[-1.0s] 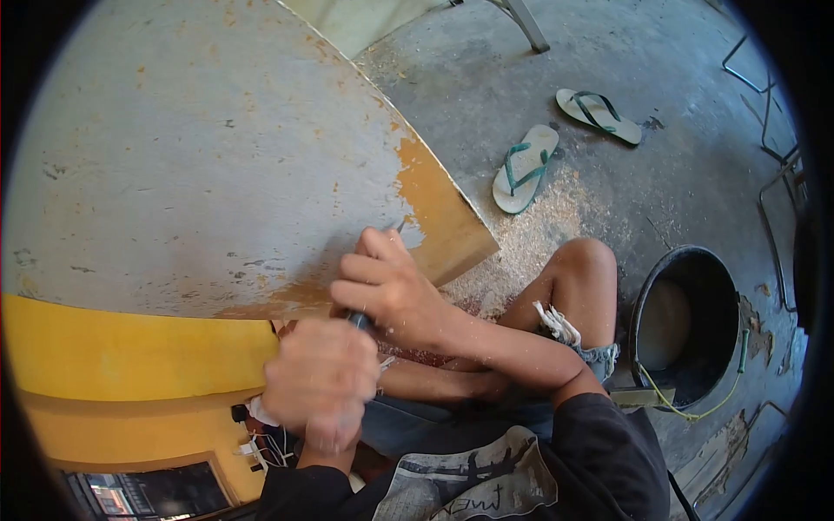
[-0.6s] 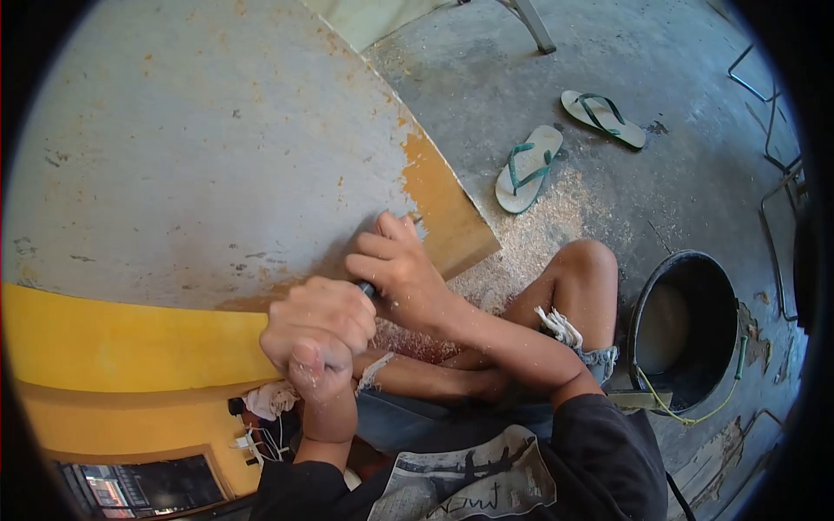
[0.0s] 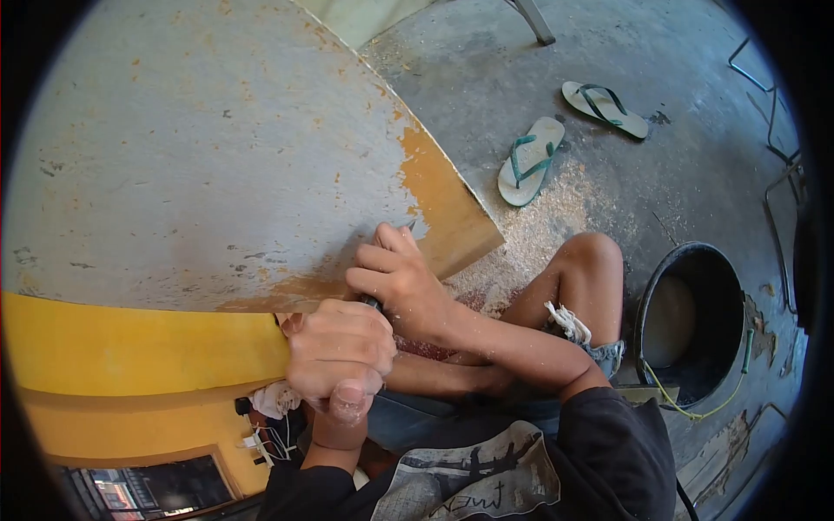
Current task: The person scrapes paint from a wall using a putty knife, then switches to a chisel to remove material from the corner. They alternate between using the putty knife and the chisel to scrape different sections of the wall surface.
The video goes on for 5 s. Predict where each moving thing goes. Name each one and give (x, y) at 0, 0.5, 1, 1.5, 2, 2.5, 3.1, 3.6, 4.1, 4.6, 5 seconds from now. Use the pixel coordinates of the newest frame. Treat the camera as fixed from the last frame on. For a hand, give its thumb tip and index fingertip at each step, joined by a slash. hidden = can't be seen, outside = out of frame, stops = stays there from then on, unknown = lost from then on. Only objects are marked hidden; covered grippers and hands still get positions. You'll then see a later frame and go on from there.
wide putty knife with black and green handle: (379, 287) (378, 285) (259, 258) (347, 202) (294, 266) (339, 245) (307, 282) (319, 277) (314, 341) (442, 280) (421, 264)
left hand: (338, 365)/(354, 370) (344, 375)/(357, 377) (112, 458)/(202, 431) (149, 372)/(244, 383) (141, 489)/(237, 452) (149, 468)/(261, 444) (206, 473)/(260, 437) (181, 446)/(259, 418) outside/(341, 493) (381, 414)/(390, 381) (390, 228)/(406, 216)
right hand: (363, 295)/(366, 286) (363, 291)/(368, 284) (240, 252)/(282, 246) (304, 214)/(340, 208) (253, 260)/(314, 244) (285, 246)/(341, 235) (270, 242)/(323, 230) (275, 252)/(332, 245) (393, 339)/(407, 314) (443, 313)/(428, 314) (439, 292)/(440, 290)

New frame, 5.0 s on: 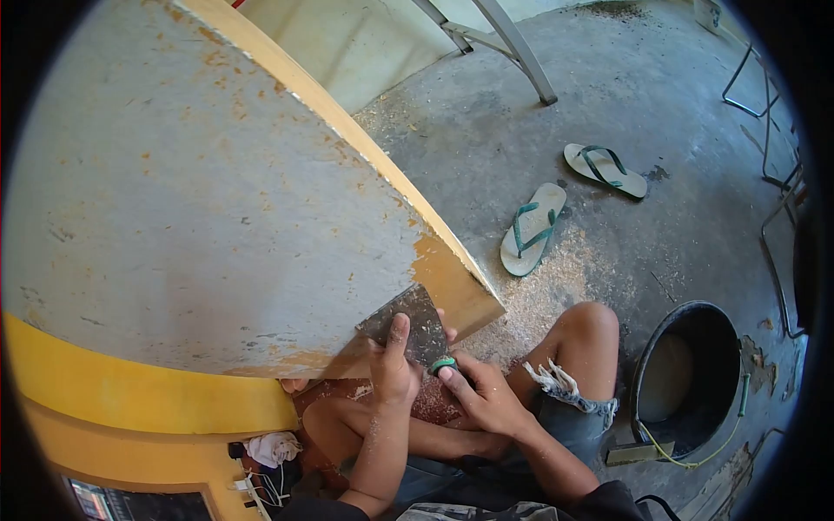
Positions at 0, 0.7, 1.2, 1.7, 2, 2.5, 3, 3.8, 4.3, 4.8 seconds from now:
left hand: (400, 318)/(414, 302) (401, 316)/(412, 306) (397, 313)/(407, 303) (395, 312)/(405, 302) (396, 313)/(403, 303) (387, 310)/(396, 302) (390, 306)/(400, 300) (396, 305)/(405, 299) (394, 298)/(406, 295) (393, 296)/(406, 292)
right hand: (443, 374)/(444, 371) (455, 373)/(455, 378) (451, 371)/(453, 378) (451, 372)/(451, 375) (449, 373)/(449, 377) (445, 371)/(446, 374) (450, 373)/(446, 378) (449, 371)/(444, 380) (448, 367)/(442, 375) (450, 372)/(446, 388)

